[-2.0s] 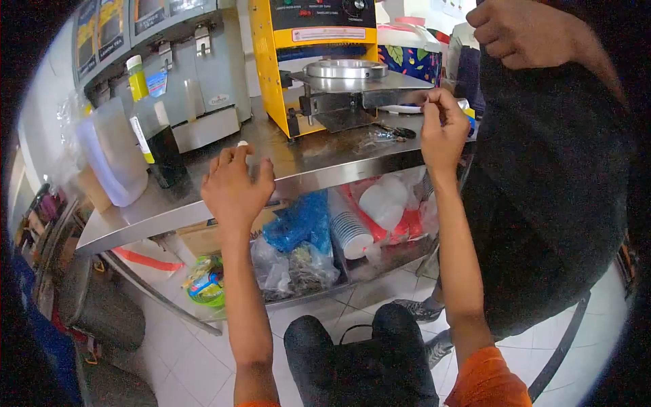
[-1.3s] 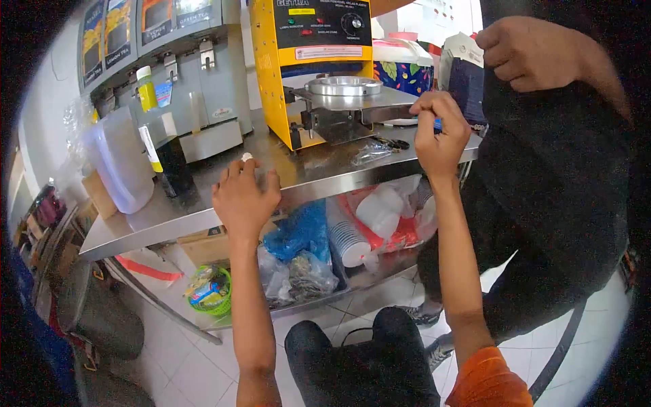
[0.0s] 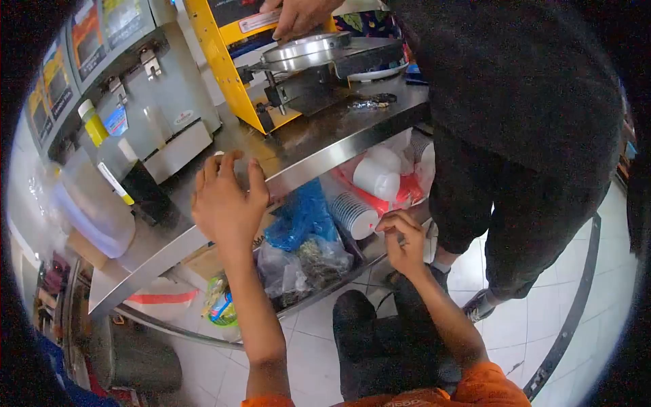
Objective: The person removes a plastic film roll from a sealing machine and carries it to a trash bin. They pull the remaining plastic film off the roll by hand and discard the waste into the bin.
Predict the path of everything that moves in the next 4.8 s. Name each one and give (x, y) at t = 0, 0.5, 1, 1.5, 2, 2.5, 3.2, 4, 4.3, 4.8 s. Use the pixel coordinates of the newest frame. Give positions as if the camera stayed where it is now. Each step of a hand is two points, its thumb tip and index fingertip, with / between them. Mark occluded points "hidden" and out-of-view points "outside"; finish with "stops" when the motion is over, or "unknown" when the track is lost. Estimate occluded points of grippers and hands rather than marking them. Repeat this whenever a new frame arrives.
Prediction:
right hand: (390, 226)/(382, 224) (414, 226)/(406, 224) (402, 227)/(393, 224) (389, 216)/(382, 217) (331, 98)/(321, 88) (330, 106)/(321, 98) (325, 107)/(318, 99) stops

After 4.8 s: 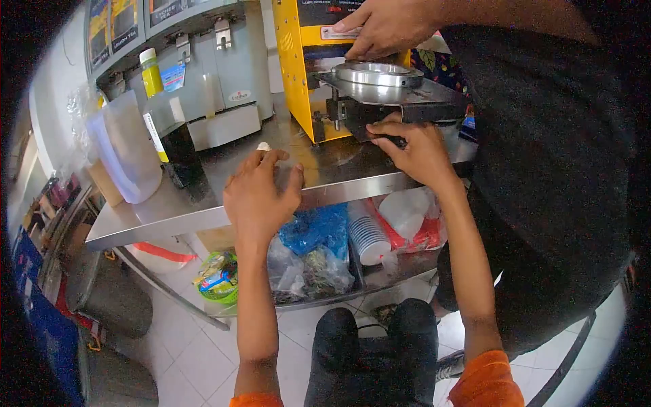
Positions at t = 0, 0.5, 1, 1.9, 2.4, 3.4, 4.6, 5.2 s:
right hand: (377, 138)/(373, 127) (377, 139)/(374, 127) (381, 137)/(375, 125) (382, 138)/(377, 126) (383, 138)/(377, 126) (381, 140)/(376, 127) (352, 93)/(350, 75) (357, 51)/(350, 49)

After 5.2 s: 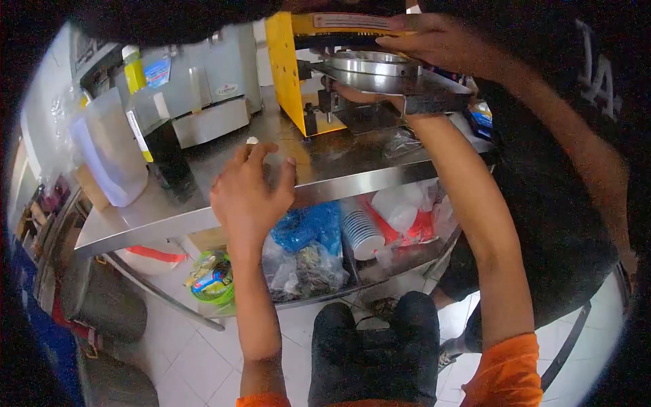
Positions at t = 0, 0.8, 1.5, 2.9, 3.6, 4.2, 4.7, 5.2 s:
left hand: (286, 158)/(267, 147) (283, 160)/(265, 147) (282, 160)/(264, 147) (282, 163)/(263, 149) (285, 164)/(269, 151) (285, 171)/(271, 153) (284, 172)/(268, 158) (282, 177)/(268, 156)
right hand: (352, 39)/(343, 38) outside/(305, 20) outside/(341, 18) (363, 7)/(329, 38) outside/(353, 8) (349, 121)/(356, 114) (309, 35)/(282, 56) (317, 93)/(294, 93)

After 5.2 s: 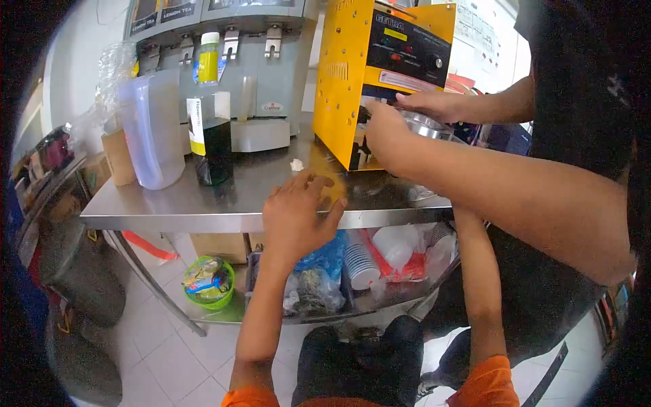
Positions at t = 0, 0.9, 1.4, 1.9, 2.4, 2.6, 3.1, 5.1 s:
left hand: (337, 200)/(327, 180) (340, 199)/(327, 185) (341, 197)/(332, 171) (318, 266)/(316, 244) (157, 349)/(164, 344) (81, 373)/(93, 376) unknown
right hand: (374, 139)/(350, 132) (448, 211)/(443, 189) (426, 234)/(424, 226) (439, 325)/(421, 315) (445, 272)/(437, 271) (347, 264)/(342, 270) unknown

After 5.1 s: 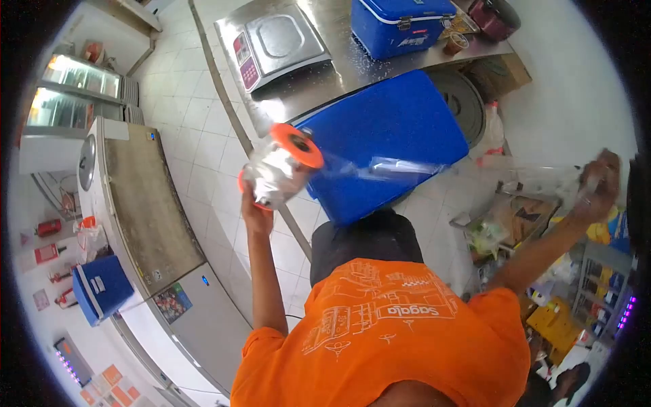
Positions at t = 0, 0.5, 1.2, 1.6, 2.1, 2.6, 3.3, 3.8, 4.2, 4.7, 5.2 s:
film roll with orange end discs: (280, 167) (279, 274) (295, 301) (170, 230) (125, 81) (119, 38) outside outside outside outside outside
loose clear plastic film: (498, 173) (479, 223) (265, 333) (252, 218) (217, 86) outside outside outside outside outside outside
left hand: (241, 180)/(252, 161) (251, 239)/(270, 200) (287, 268)/(298, 255) (159, 184)/(184, 178) (118, 91)/(134, 84) (113, 53)/(119, 52) (121, 3)/(124, 5) outside outside outside outside
right hand: (600, 161)/(599, 141) (563, 262)/(563, 239) (267, 337)/(274, 327) (258, 215)/(263, 203) (230, 65)/(234, 56) outside outside outside outside outside outside

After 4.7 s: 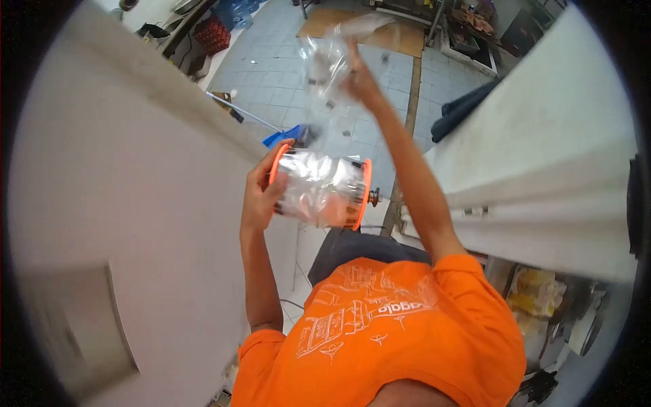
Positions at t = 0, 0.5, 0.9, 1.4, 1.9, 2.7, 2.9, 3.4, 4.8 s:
film roll with orange end discs: (320, 188) (254, 13) (216, 29) (177, 54) (174, 74) (165, 89) (163, 91) (164, 81) (166, 71)
loose clear plastic film: (328, 69) (307, 31) (287, 20) outside (173, 75) (163, 85) (156, 82) (162, 90) (150, 81)
left hand: (277, 163)/(282, 138) (227, 11)/(236, 13) (201, 32)/(202, 41) (168, 56)/(167, 67) (166, 73)/(168, 82) (161, 94)/(163, 94) (159, 96)/(161, 97) (158, 88)/(163, 92) (160, 73)/(166, 81)
right hand: (339, 92)/(338, 51) (305, 34)/(303, 33) (283, 12)/(277, 19) outside (174, 74)/(169, 79) (168, 84)/(164, 90) (162, 73)/(161, 79) (159, 91)/(163, 94) (153, 76)/(153, 84)

